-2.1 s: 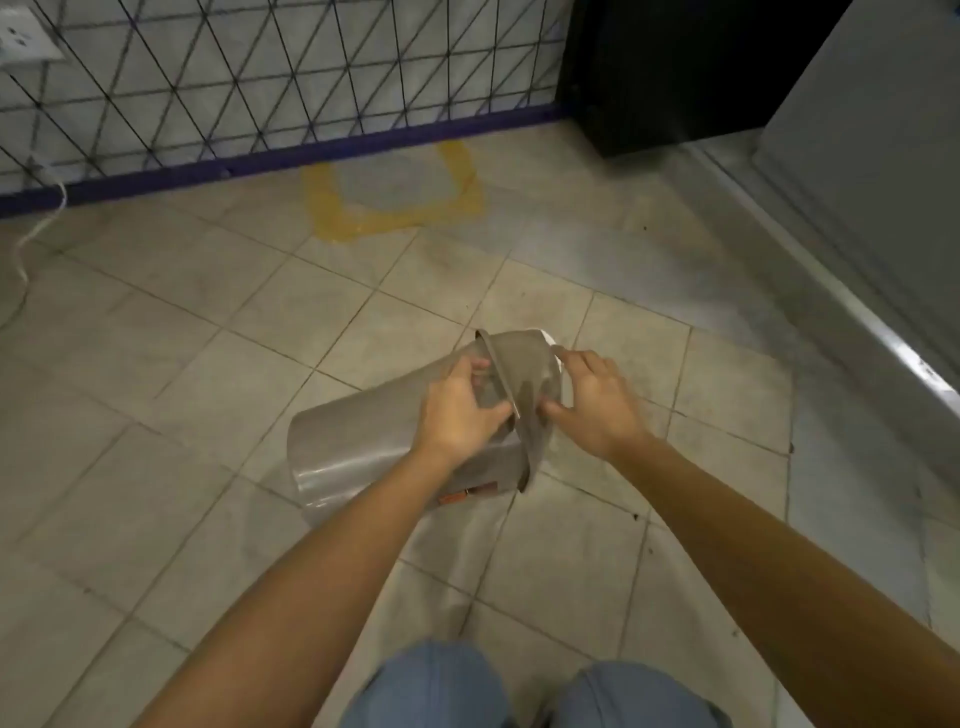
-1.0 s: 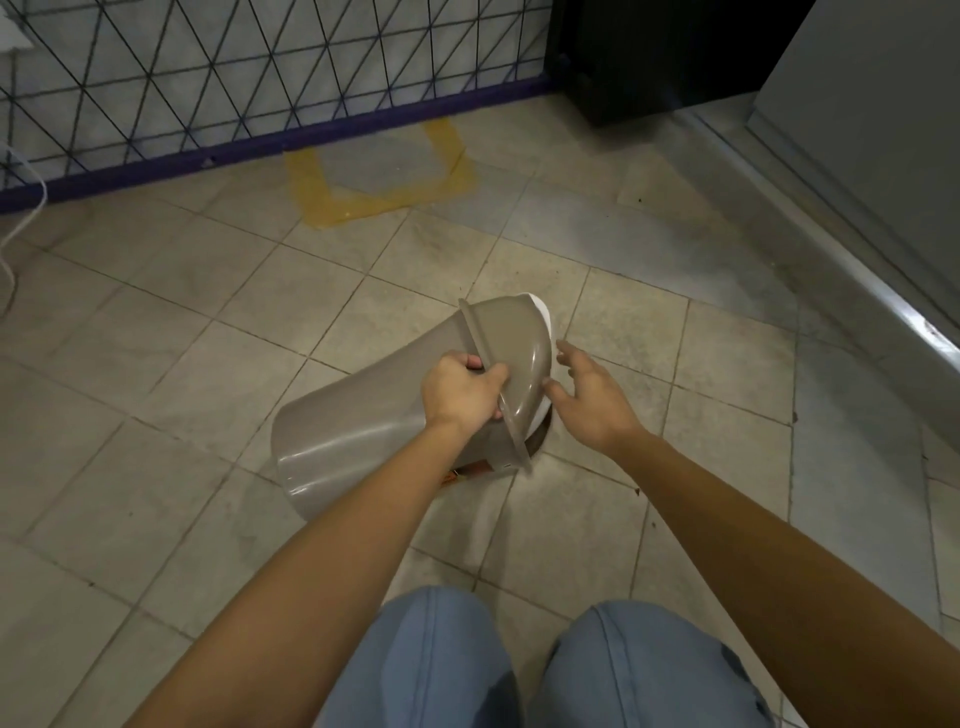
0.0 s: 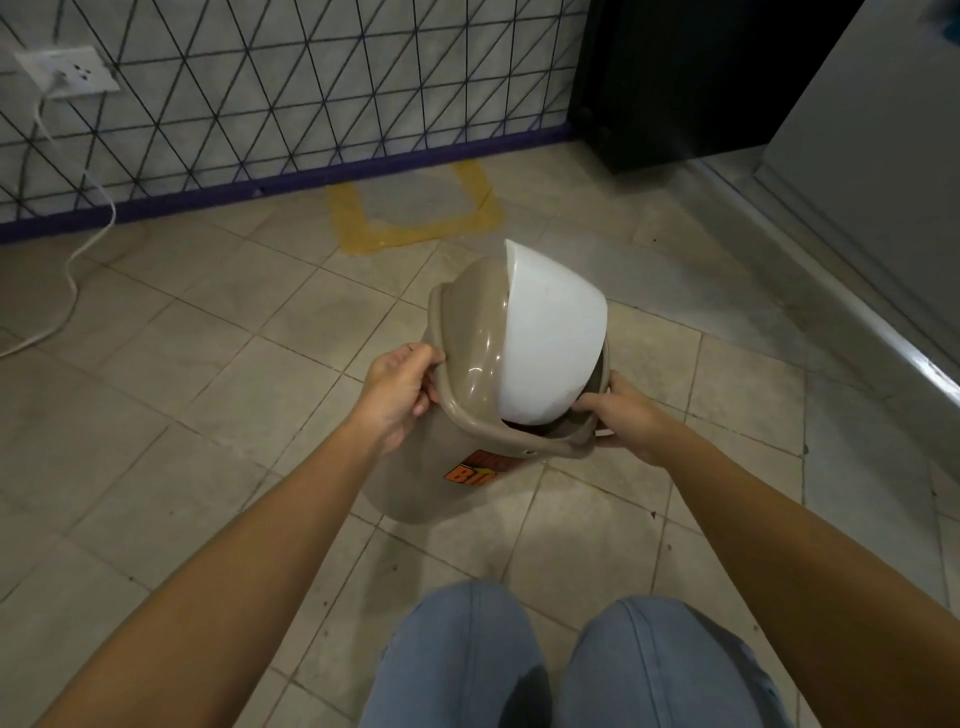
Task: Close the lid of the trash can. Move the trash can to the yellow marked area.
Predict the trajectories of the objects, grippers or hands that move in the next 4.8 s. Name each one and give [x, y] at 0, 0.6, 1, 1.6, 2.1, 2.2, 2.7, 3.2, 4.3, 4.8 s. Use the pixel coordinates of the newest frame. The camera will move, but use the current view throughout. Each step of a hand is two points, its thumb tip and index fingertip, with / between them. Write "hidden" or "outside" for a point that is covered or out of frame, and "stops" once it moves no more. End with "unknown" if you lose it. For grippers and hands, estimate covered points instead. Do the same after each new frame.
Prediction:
beige trash can with white swing lid: [495, 378] [498, 363] [489, 364] [482, 377] [483, 369] [480, 365] [478, 336] [469, 305] [451, 250] [448, 239]
left hand: [439, 356]/[437, 366] [406, 362]/[408, 368] [394, 368]/[400, 368] [397, 405]/[388, 349] [452, 447]/[394, 333] [450, 440]/[392, 330] [449, 404]/[393, 321] [448, 371]/[401, 305] [434, 307]/[364, 256] [425, 289]/[377, 255]
right hand: [567, 403]/[580, 381] [552, 379]/[581, 339] [536, 395]/[574, 341] [530, 455]/[570, 344] [527, 451]/[568, 349] [527, 444]/[565, 344] [523, 405]/[559, 318] [516, 363]/[548, 302] [508, 294]/[525, 253] [503, 287]/[523, 241]

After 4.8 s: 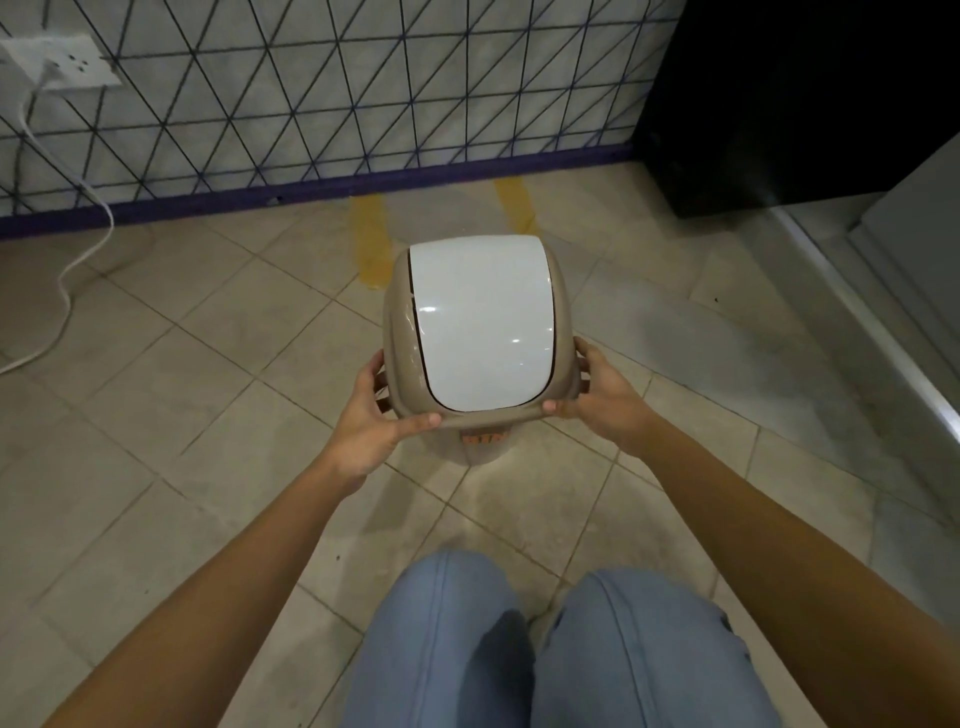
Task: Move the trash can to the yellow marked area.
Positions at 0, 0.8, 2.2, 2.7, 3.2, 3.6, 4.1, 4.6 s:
beige trash can with white swing lid: [478, 342] [481, 306] [482, 259] [485, 225] [482, 208] [480, 202] [480, 201] [481, 188]
left hand: [443, 420]/[391, 349] [457, 366]/[402, 291] [451, 338]/[471, 311] [456, 298]/[477, 275] [460, 270]/[476, 258] [467, 275]/[474, 255] [441, 249]/[406, 209] [437, 228]/[392, 192]
right hand: [539, 411]/[569, 341] [532, 367]/[563, 280] [527, 323]/[511, 314] [530, 291]/[514, 276] [525, 277]/[508, 258] [510, 273]/[509, 251] [513, 248]/[554, 202] [512, 230]/[547, 188]

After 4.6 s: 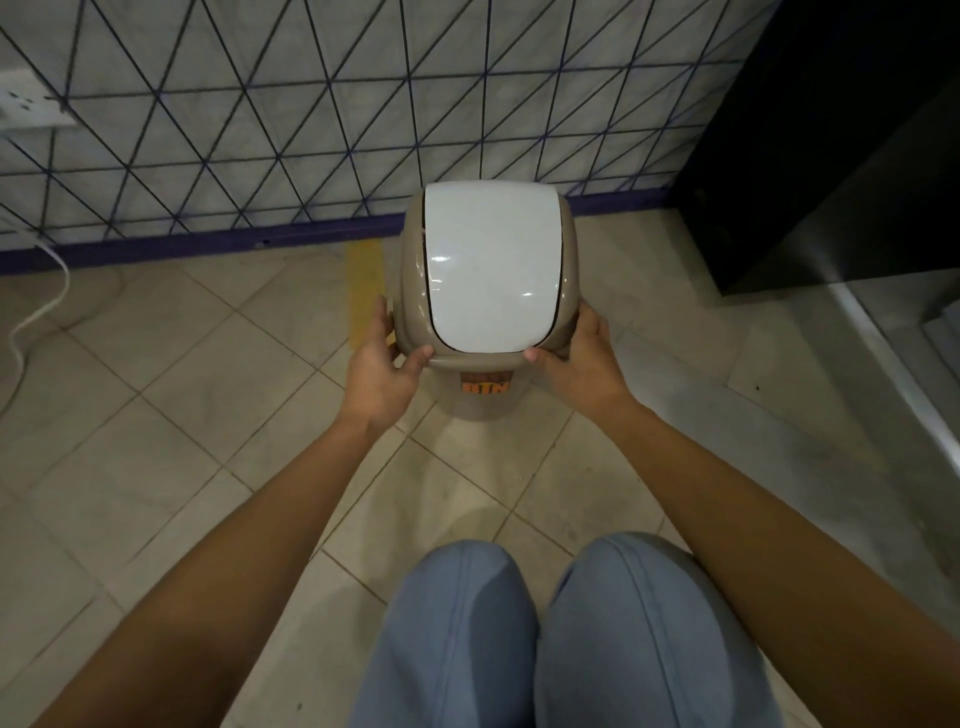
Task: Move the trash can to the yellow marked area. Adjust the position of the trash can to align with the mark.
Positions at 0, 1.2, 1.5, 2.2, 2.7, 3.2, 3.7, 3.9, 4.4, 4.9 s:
beige trash can with white swing lid: [487, 294] [484, 236] [477, 219] [465, 202] [460, 184] [459, 168] [459, 166] [460, 163] [459, 157] [459, 147]
left hand: [430, 345]/[378, 294] [441, 286]/[399, 248] [434, 268]/[392, 231] [418, 245]/[386, 208] [413, 226]/[378, 192] [413, 210]/[382, 177] [422, 212]/[379, 180] [422, 207]/[378, 176] [421, 198]/[381, 167] [434, 197]/[391, 128]
right hand: [523, 349]/[571, 292] [528, 275]/[558, 225] [520, 261]/[552, 209] [504, 242]/[541, 194] [496, 226]/[533, 180] [494, 208]/[532, 160] [490, 208]/[536, 151] [490, 202]/[534, 147] [491, 193]/[534, 135] [488, 194]/[507, 134]

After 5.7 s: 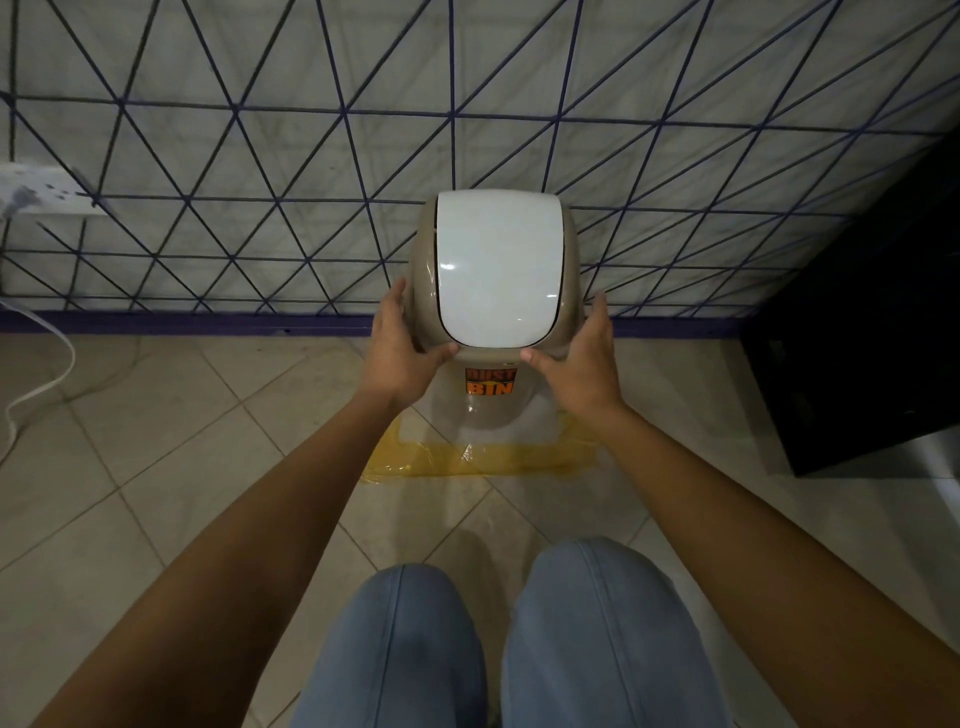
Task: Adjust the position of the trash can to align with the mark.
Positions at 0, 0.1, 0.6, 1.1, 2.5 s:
left hand: [457, 348]/[401, 277] [455, 346]/[404, 295] [454, 345]/[412, 298] [446, 347]/[406, 304] [430, 343]/[384, 305]
right hand: [520, 352]/[596, 290] [520, 351]/[582, 301] [519, 350]/[578, 302] [526, 349]/[577, 309] [526, 348]/[591, 299]

